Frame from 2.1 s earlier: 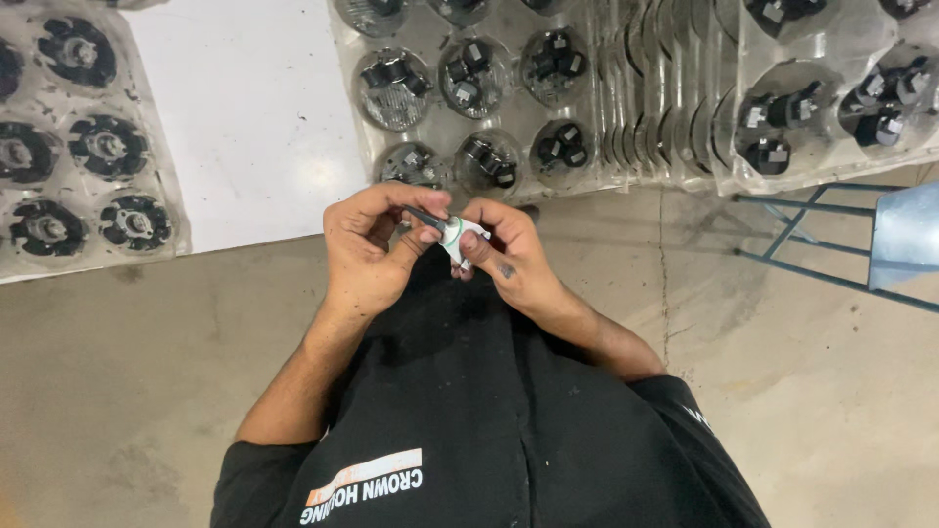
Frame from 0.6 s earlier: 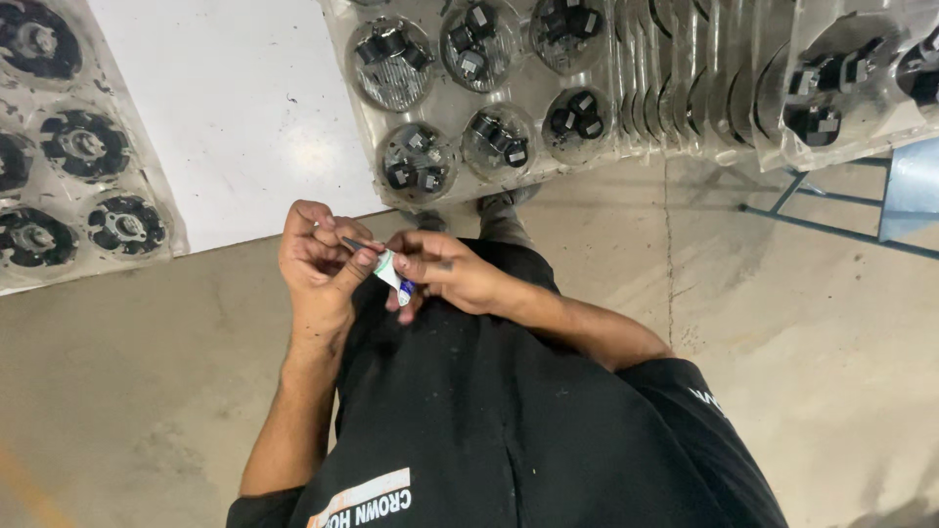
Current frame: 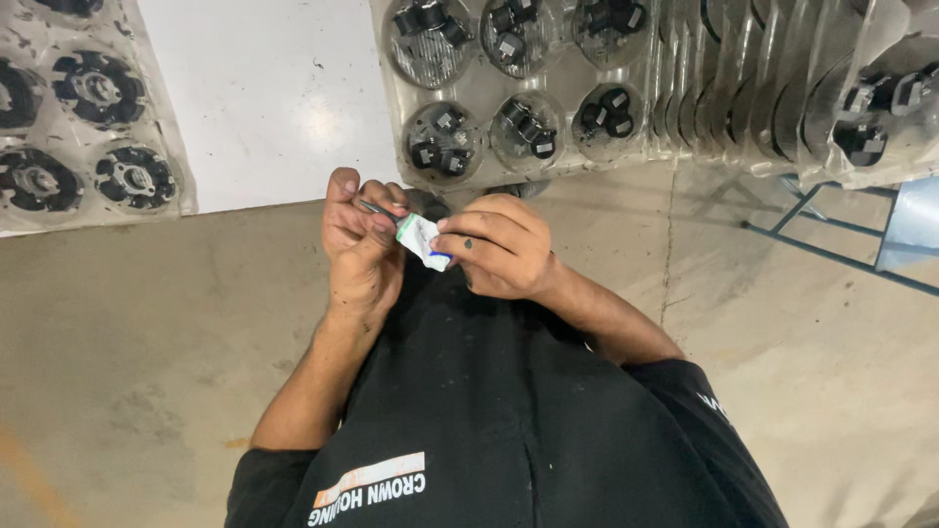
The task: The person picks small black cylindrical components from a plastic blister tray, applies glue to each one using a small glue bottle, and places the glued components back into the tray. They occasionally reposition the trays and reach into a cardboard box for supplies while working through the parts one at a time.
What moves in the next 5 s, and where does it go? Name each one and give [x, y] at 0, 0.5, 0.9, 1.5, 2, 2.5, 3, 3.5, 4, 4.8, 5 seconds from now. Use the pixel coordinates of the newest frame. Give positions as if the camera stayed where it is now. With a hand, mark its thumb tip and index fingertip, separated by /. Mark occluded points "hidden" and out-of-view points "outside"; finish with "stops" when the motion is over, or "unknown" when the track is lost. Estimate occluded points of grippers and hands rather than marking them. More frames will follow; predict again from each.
small white and blue glue tube: [418, 238] [458, 240] [482, 240] [482, 236] [480, 225] [541, 165] [537, 172] [573, 217] [573, 211] [564, 211] [586, 201]
black cylindrical component: [448, 120] [448, 120] [448, 120] [448, 120] [448, 120] [438, 124] [433, 125] [489, 180] [495, 180] [489, 172] [503, 186]
left hand: [385, 219]/[360, 190] [430, 224]/[382, 190] [450, 229]/[417, 218] [465, 224]/[436, 213] [466, 216]/[432, 180] [450, 141]/[418, 114] [440, 146]/[438, 102] [506, 197]/[489, 146] [506, 196]/[492, 146] [505, 198]/[489, 141] [506, 208]/[504, 153]
right hand: [450, 245]/[436, 239] [496, 233]/[453, 210] [516, 224]/[476, 217] [506, 235]/[472, 209] [500, 223]/[477, 200] [557, 177]/[553, 159] [539, 186]/[552, 158] [551, 234]/[600, 220] [554, 222]/[596, 215] [554, 211]/[589, 208] [558, 209]/[607, 203]

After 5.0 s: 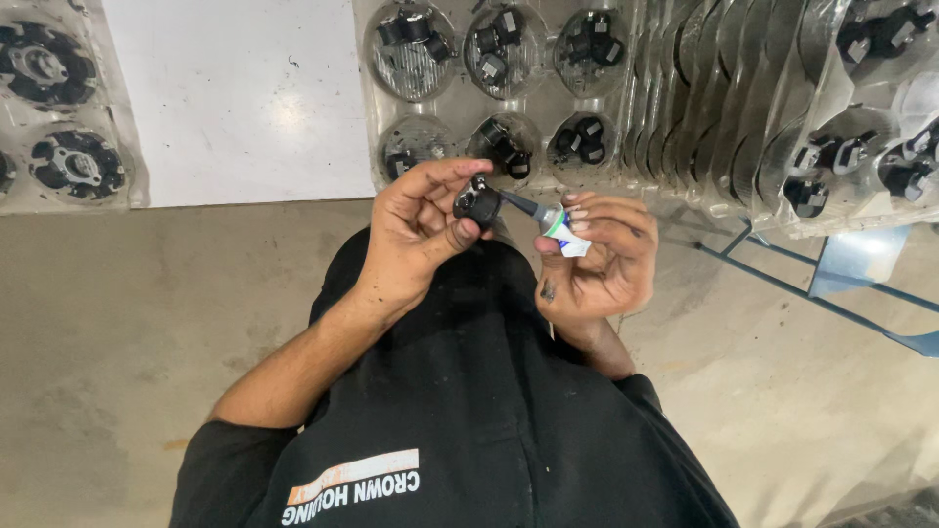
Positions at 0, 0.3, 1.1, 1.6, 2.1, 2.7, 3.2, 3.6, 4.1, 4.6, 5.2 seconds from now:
small white and blue glue tube: [556, 224] [544, 228] [566, 205] [540, 212] [539, 201] [537, 195] [534, 194] [529, 193] [527, 185] [517, 195] [518, 201]
black cylindrical component: [477, 204] [486, 214] [421, 119] [417, 137] stops
black cylindrical component: [392, 32] [392, 32] [392, 32] [392, 32] [392, 32] [392, 32] [392, 32] [389, 23] [377, 64] [442, 173] [453, 172]
left hand: [478, 225]/[480, 169] [479, 236]/[492, 184] [426, 140]/[419, 97] [395, 127]/[425, 122] [395, 98]/[392, 67] [370, 103]/[350, 56] [381, 50]/[362, 3] [379, 25]/outside [380, 62]/[344, 40] [455, 170]/[437, 114] [459, 177]/[446, 126]
right hand: [529, 230]/[576, 227] [520, 227]/[566, 231] [545, 214]/[587, 203] [528, 223]/[567, 209] [528, 215]/[563, 192] [527, 209]/[559, 186] [525, 207]/[555, 184] [521, 207]/[550, 184] [518, 200]/[545, 176] [500, 200]/[533, 202] [511, 197]/[527, 208]

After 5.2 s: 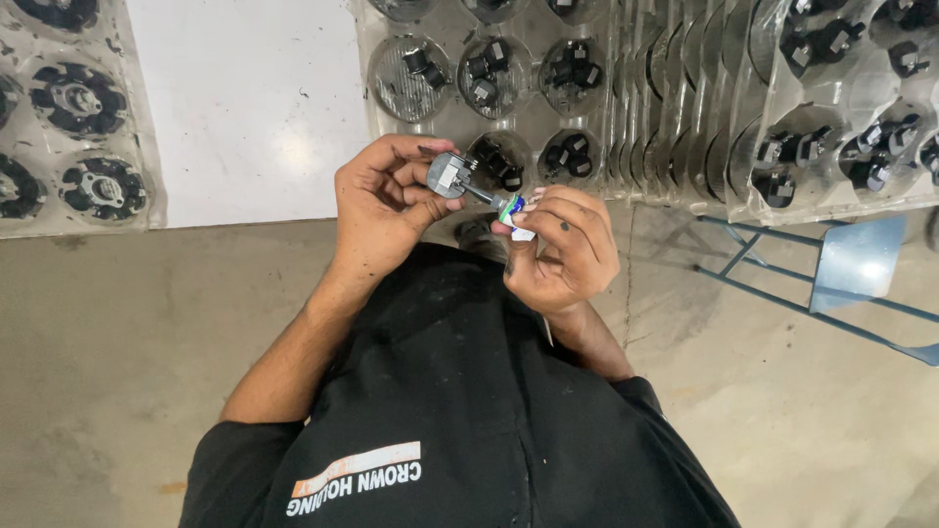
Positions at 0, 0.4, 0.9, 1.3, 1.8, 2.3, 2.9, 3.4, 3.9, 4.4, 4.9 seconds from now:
small white and blue glue tube: [512, 213] [512, 213] [510, 203] [523, 203] [514, 199] [552, 199] [546, 200] [532, 208] [520, 222] [520, 222] [513, 210]
black cylindrical component: [449, 175] [450, 173] [461, 179] [468, 184] [461, 180] [388, 100] [404, 100] stops
black cylindrical component: [417, 60] [417, 60] [417, 60] [417, 60] [417, 60] [417, 60] [407, 55] [408, 107] [454, 175] stops
left hand: [456, 195]/[444, 149] [458, 195]/[442, 149] [463, 195]/[465, 154] [459, 206]/[479, 171] [445, 192]/[462, 164] [391, 122]/[357, 100] [385, 64]/[386, 32] [413, 135]/[366, 77] [461, 193]/[453, 139] [463, 198]/[460, 144] [469, 194]/[468, 141]
right hand: [506, 210]/[520, 219] [514, 212]/[525, 219] [503, 204]/[530, 205] [515, 200]/[537, 208] [510, 200]/[534, 201] [537, 202]/[572, 200] [537, 215]/[564, 197] [522, 215]/[551, 202] [502, 219]/[531, 222] [507, 216]/[535, 222] [501, 209]/[532, 210]

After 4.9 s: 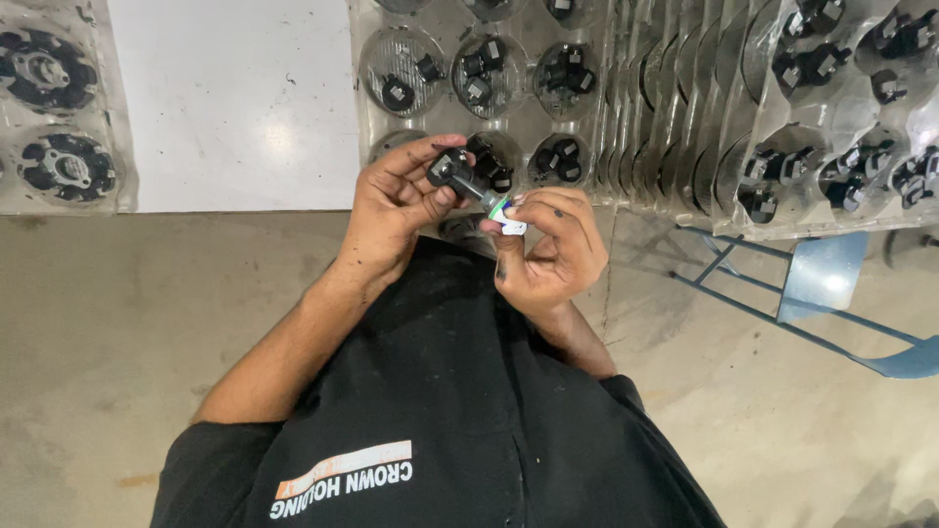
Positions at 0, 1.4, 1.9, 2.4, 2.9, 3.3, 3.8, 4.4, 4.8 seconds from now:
small white and blue glue tube: [502, 211] [537, 210] [550, 210] [533, 215] [528, 211] [502, 225] [529, 229] [590, 274] [626, 279]
black cylindrical component: [448, 169] [373, 43] [391, 58] [391, 54] stops
black cylindrical component: [430, 69] [430, 69] [430, 69] [421, 62] [478, 163] [478, 166] [526, 188] [626, 246] [637, 255]
left hand: [457, 192]/[459, 139] [366, 72]/[372, 24] [375, 55]/[390, 40] [421, 77]/[419, 52] [462, 185]/[458, 138] [452, 188]/[453, 140] [475, 200]/[481, 151] [541, 245]/[542, 199] [563, 256]/[567, 210]
right hand: [489, 210]/[521, 213] [516, 212]/[555, 210] [534, 216]/[568, 210] [521, 229]/[546, 208] [507, 213]/[538, 218] [494, 227]/[505, 239] [529, 235]/[540, 242] [580, 277]/[605, 291] [609, 275]/[637, 292]

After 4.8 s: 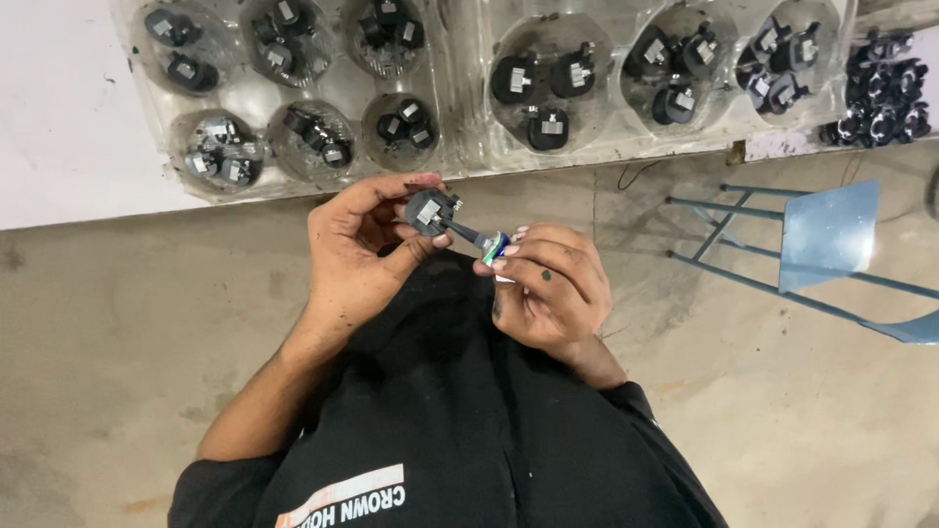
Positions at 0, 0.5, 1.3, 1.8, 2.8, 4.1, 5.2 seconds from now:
small white and blue glue tube: [494, 249] [487, 243] [498, 234] [496, 229] [455, 202] [468, 167] [375, 195]
black cylindrical component: [430, 211] [418, 204] [425, 220] [424, 216] [233, 59] [219, 49] [219, 49]
black cylindrical component: [280, 57] [280, 57] [280, 57] [280, 57] [280, 57] hidden [312, 140]
left hand: [441, 234]/[431, 181] [440, 228]/[426, 174] [444, 239]/[453, 189] [426, 229]/[447, 193] [272, 94]/[247, 57] [390, 112]/[392, 88] [324, 167]/[317, 104]
right hand: [480, 248]/[502, 262] [493, 243]/[494, 253] [490, 228]/[513, 240] [489, 229]/[506, 237] [438, 208]/[473, 198] [475, 187]/[485, 164] [363, 190]/[385, 193]

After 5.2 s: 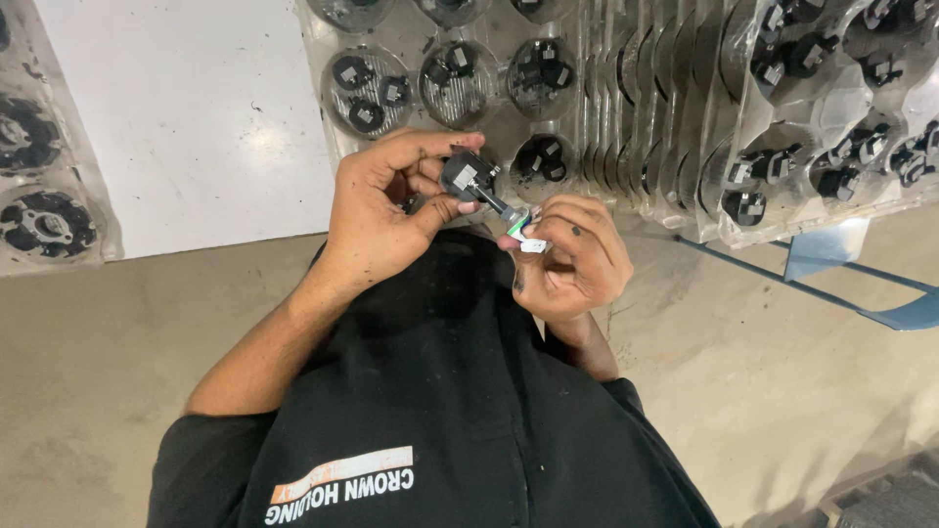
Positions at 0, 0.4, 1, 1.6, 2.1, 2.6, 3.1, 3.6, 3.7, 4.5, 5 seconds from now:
small white and blue glue tube: [522, 227] [516, 237] [533, 236] [524, 241] [572, 229] [560, 215] [516, 181] [506, 179] [498, 179] [552, 190] [547, 209]
black cylindrical component: [467, 175] [459, 176] [480, 204] [473, 204] [449, 87] [458, 97] [469, 110] stops
black cylindrical component: [437, 72] [437, 72] [437, 72] [437, 72] [437, 72] [437, 72] [437, 72] [437, 72] [437, 72] [419, 77] [412, 88]
left hand: [464, 195]/[475, 143] [461, 198]/[468, 146] [474, 222]/[494, 176] [455, 211]/[497, 185] [447, 111]/[455, 69] [469, 150]/[483, 126] [503, 190]/[506, 169] [486, 181]/[483, 171] [479, 171]/[481, 162] [420, 91]/[428, 56] [437, 107]/[402, 71]
right hand: [508, 220]/[536, 227] [509, 227]/[531, 233] [511, 230]/[550, 236] [509, 233]/[538, 238] [550, 228]/[590, 227] [551, 228]/[575, 216] [526, 193]/[535, 169] [495, 203]/[519, 162] [502, 202]/[518, 161] [544, 194]/[559, 189] [524, 211]/[547, 190]

